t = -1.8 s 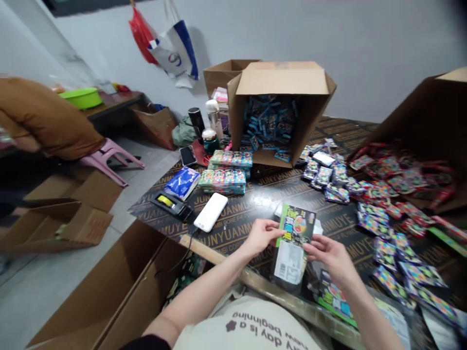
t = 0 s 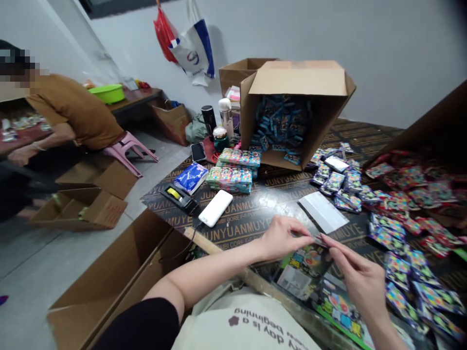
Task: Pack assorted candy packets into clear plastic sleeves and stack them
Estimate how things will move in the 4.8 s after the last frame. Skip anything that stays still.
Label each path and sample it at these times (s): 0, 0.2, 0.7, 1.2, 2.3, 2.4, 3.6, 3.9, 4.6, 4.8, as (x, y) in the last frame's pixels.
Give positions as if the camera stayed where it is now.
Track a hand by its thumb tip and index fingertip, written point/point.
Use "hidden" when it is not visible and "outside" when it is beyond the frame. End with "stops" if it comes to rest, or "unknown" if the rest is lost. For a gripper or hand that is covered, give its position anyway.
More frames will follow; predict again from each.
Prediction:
clear sleeve with green and black print: (303, 269) (305, 272) (308, 276) (310, 277) (292, 233) (288, 227) (270, 236) stops
blue candy packet: hidden hidden hidden hidden hidden hidden (280, 148) (286, 161) (309, 215) (305, 238)
left hand: (316, 243)/(318, 240) (319, 245)/(318, 239) (323, 254)/(324, 248) (323, 256)/(323, 255) (264, 208)/(262, 206) (256, 210)/(252, 208) (289, 225)/(286, 224) unknown
right hand: (330, 251)/(326, 240) (330, 249)/(328, 242) (335, 258)/(332, 250) (343, 270)/(338, 260) (307, 246)/(314, 225) (307, 236)/(313, 217) (275, 153)/(281, 147) unknown

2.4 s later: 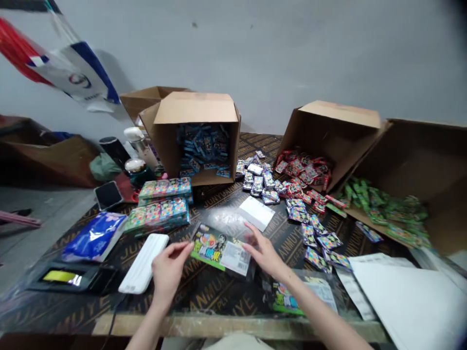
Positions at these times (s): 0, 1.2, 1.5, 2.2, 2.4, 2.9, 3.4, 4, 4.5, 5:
clear sleeve with green and black print: (223, 252) (204, 276) (204, 276) (204, 276) (204, 276) (204, 276) (224, 255) (226, 255) (213, 264) (206, 266)
blue candy packet: hidden (208, 170) (214, 182) (240, 228) (239, 255) (254, 250) (254, 252) hidden hidden hidden
purple candy packet: (317, 261) (317, 261) (317, 261) (317, 261) (317, 261) (317, 261) (317, 261) (317, 261) (315, 247) (244, 248)
left hand: (190, 249)/(188, 246) (232, 243)/(231, 243) unknown
right hand: (245, 248)/(246, 226) (204, 176)/(209, 169) unknown

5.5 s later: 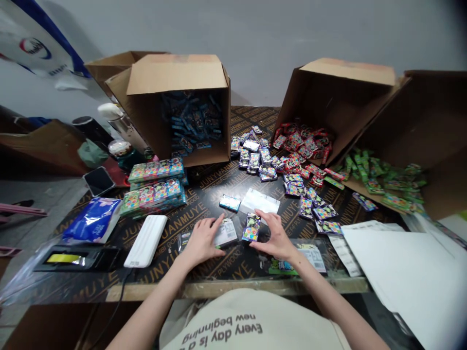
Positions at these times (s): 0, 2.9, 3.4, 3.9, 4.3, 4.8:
clear sleeve with green and black print: (212, 236) (243, 216) stops
red candy packet: hidden (312, 182) (312, 182) (310, 182) (266, 193) (252, 232)
cardboard box of green candy: (400, 144) outside (461, 131) (425, 149) stops
right hand: (255, 241)/(257, 212) (396, 173)/(400, 174) (383, 188)/(379, 185) (325, 182)/(327, 181) (284, 201)/(278, 191) (262, 250)/(261, 213)

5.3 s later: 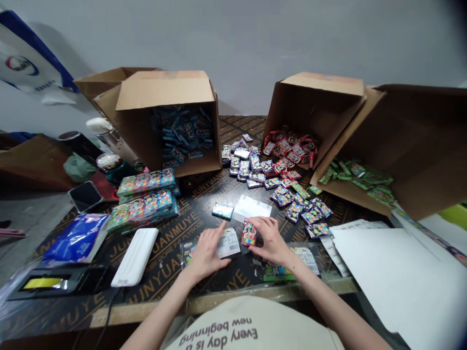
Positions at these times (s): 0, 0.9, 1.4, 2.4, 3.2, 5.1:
clear sleeve with green and black print: (215, 248) (208, 247) (208, 247) (208, 247) (217, 235) (250, 246)
green candy packet: hidden hidden (321, 195) (243, 244) (245, 234) hidden
right hand: (254, 247)/(248, 223) (346, 184)/(366, 173) (328, 196)/(322, 193) (249, 260)/(245, 229) (249, 252)/(244, 223) (254, 234)/(251, 231)

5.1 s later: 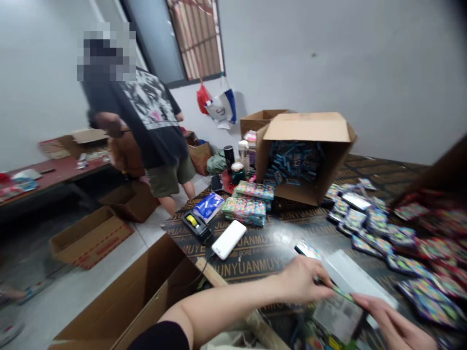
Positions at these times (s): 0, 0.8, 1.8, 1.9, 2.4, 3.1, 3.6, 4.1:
clear sleeve with green and black print: (336, 316) (296, 289) (316, 302) (316, 302) (316, 302) (300, 293) (318, 296) (334, 318)
small white sticker sheet: (358, 277) (353, 278) (371, 310) (368, 298) (360, 298) (371, 287) stops
left hand: (337, 294)/(338, 290) (308, 249)/(305, 240) (348, 272)/(346, 278) (344, 269)/(342, 273) (350, 278)/(342, 282) (303, 257)/(299, 246) (310, 262)/(316, 258) (330, 283)/(332, 286)
right hand: (363, 305)/(356, 298) (365, 280)/(374, 276) (373, 284)/(359, 278) (389, 286)/(384, 274) (366, 289)/(365, 259) (421, 311)/(440, 297) (400, 279)/(413, 260) (344, 279)/(345, 247)

